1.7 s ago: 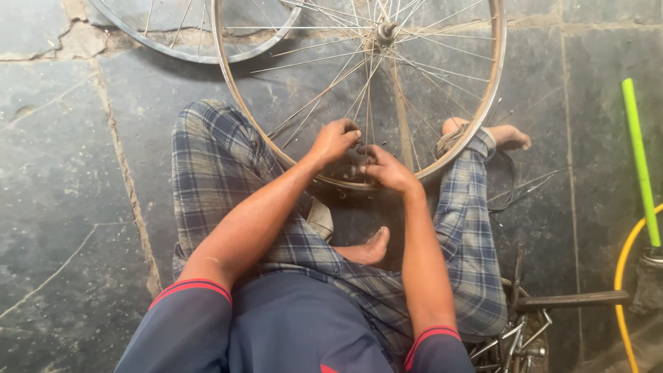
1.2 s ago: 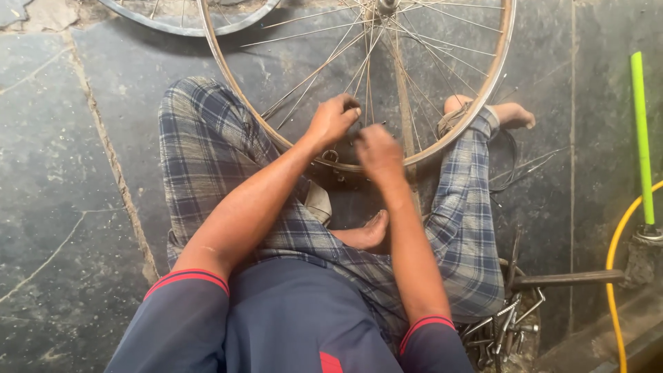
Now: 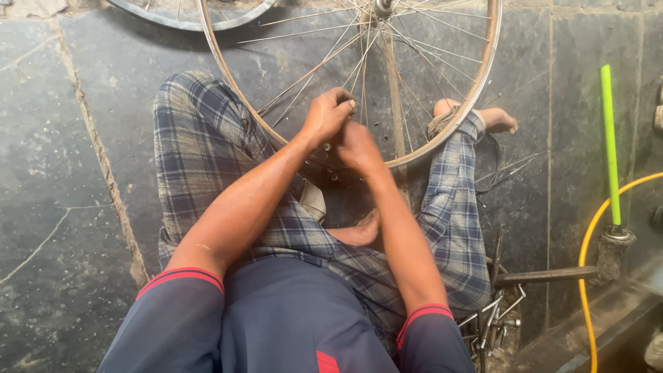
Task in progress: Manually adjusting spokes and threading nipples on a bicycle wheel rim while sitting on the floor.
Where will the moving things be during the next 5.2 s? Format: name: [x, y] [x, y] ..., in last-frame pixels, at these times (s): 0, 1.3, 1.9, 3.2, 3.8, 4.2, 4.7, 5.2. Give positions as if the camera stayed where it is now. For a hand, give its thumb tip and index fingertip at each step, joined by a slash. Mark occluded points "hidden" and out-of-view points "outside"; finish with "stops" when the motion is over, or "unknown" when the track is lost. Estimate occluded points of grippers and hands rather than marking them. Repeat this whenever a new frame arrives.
rusty spoked bicycle wheel: [377, 15] [375, 18] [372, 19] [375, 15] [374, 13] [373, 12] [375, 8] outside
small round metal spoke wrench: hidden [359, 158] [357, 155] [354, 153] [354, 153] [356, 152] [353, 143] [350, 149]
right hand: [336, 140]/[334, 131] [353, 148]/[353, 149] [365, 153]/[354, 144] [352, 154]/[348, 142] [343, 157]/[349, 143] [357, 148]/[350, 137] [350, 145]/[354, 135] [357, 148]/[344, 127]

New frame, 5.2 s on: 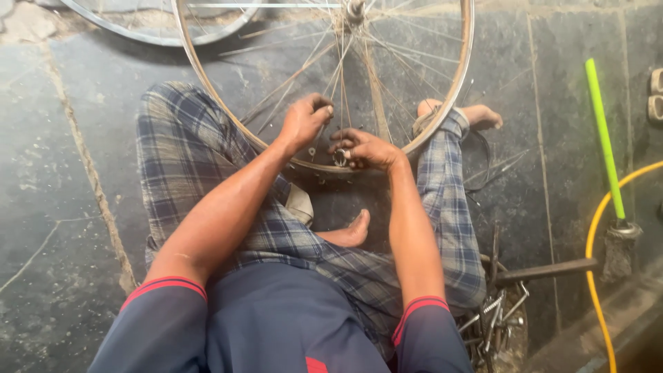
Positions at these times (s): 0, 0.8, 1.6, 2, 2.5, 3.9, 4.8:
right hand: [346, 156]/[333, 137] [338, 152]/[343, 140] [330, 164]/[334, 155] [332, 155]/[339, 142] [334, 154]/[340, 144] [331, 164]/[330, 154] [332, 155]/[337, 142]

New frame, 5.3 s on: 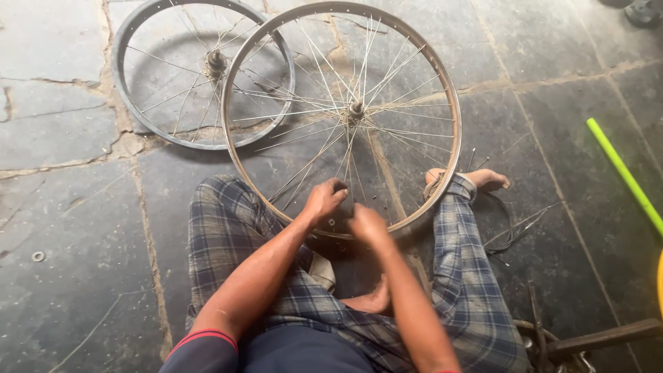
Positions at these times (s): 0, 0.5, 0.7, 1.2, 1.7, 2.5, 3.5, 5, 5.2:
right hand: [348, 218]/[357, 211] [359, 221]/[345, 203] [353, 223]/[344, 207] [349, 214]/[356, 203] [350, 220]/[357, 202] [354, 222]/[348, 206] [348, 225]/[341, 210] [351, 226]/[347, 211] [351, 219]/[354, 210]

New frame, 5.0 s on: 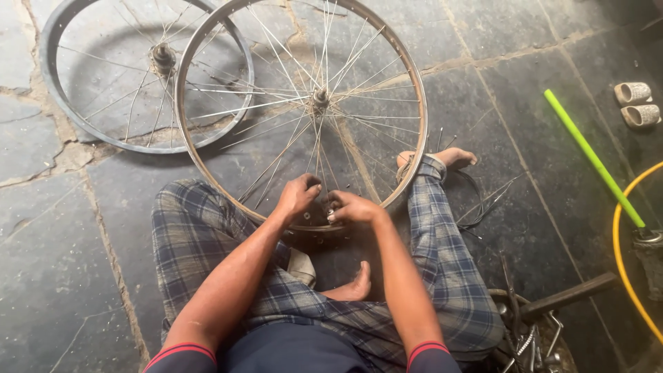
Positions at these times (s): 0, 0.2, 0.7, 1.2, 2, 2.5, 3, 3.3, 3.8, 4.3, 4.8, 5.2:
right hand: [329, 218]/[324, 203] [329, 210]/[331, 201] [325, 213]/[329, 201] [321, 220]/[324, 208] [326, 213]/[329, 202] [324, 213]/[321, 202] [317, 213]/[321, 203] [323, 217]/[322, 212] [320, 209]/[318, 200] [330, 206]/[327, 201] [327, 217]/[325, 210] [316, 217]/[327, 212]

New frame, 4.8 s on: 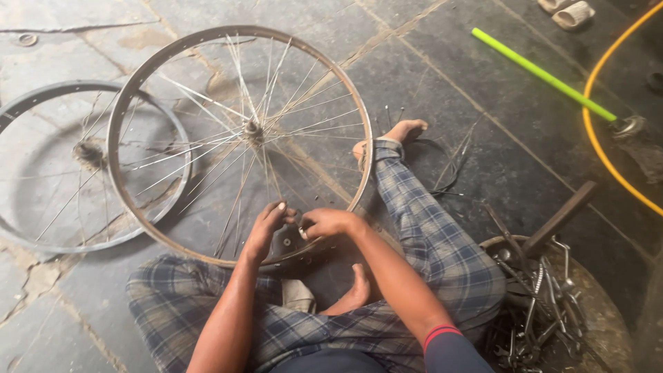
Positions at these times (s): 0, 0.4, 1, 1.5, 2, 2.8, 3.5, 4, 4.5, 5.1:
left hand: [281, 207]/[286, 201] [284, 205]/[289, 201] [283, 203]/[290, 199] [281, 203]/[288, 199] [283, 204]/[286, 197] [281, 206]/[282, 195] [311, 240]/[310, 200] outside/[422, 366] [297, 212]/[291, 193] [285, 205]/[281, 191]
right hand: [307, 234]/[304, 228] [297, 238]/[307, 229] [309, 232]/[298, 224] [300, 224]/[300, 218] [305, 217]/[302, 213] [298, 232]/[299, 230] [293, 233]/[297, 226] [291, 231]/[291, 219] [295, 232]/[292, 220] [300, 228]/[301, 222]

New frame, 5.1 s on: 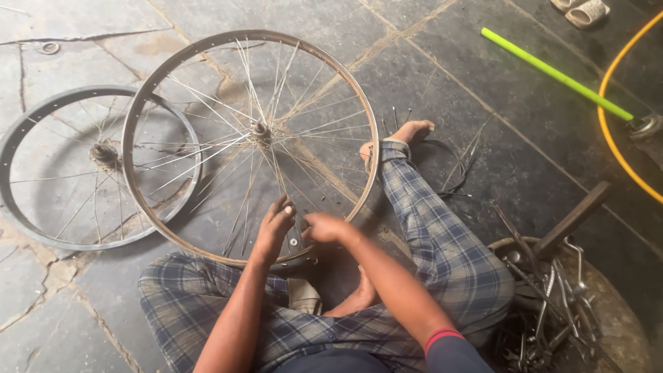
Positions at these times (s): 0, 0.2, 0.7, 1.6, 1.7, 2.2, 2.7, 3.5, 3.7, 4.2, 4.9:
small round metal spoke wrench: [307, 234] [310, 232] [303, 235] [313, 233] [313, 235] [316, 228] [322, 214] [319, 222] [322, 226] [325, 225] hidden
left hand: [288, 209]/[285, 195] [277, 204]/[283, 193] [281, 201]/[292, 194] [291, 206]/[291, 197] [293, 209]/[291, 200] [308, 236]/[305, 236] [316, 236]/[311, 238] [312, 240]/[309, 239] [314, 244]/[311, 244] [308, 244]/[306, 245] [307, 233]/[303, 238]
right hand: [305, 232]/[306, 226] [311, 231]/[301, 229] [301, 237]/[303, 219] [307, 231]/[305, 231] [308, 231]/[306, 230] [316, 224]/[309, 220] [324, 208]/[316, 204] [320, 216]/[313, 212] [322, 220]/[315, 217] [324, 216]/[317, 211] [321, 258]/[321, 254]

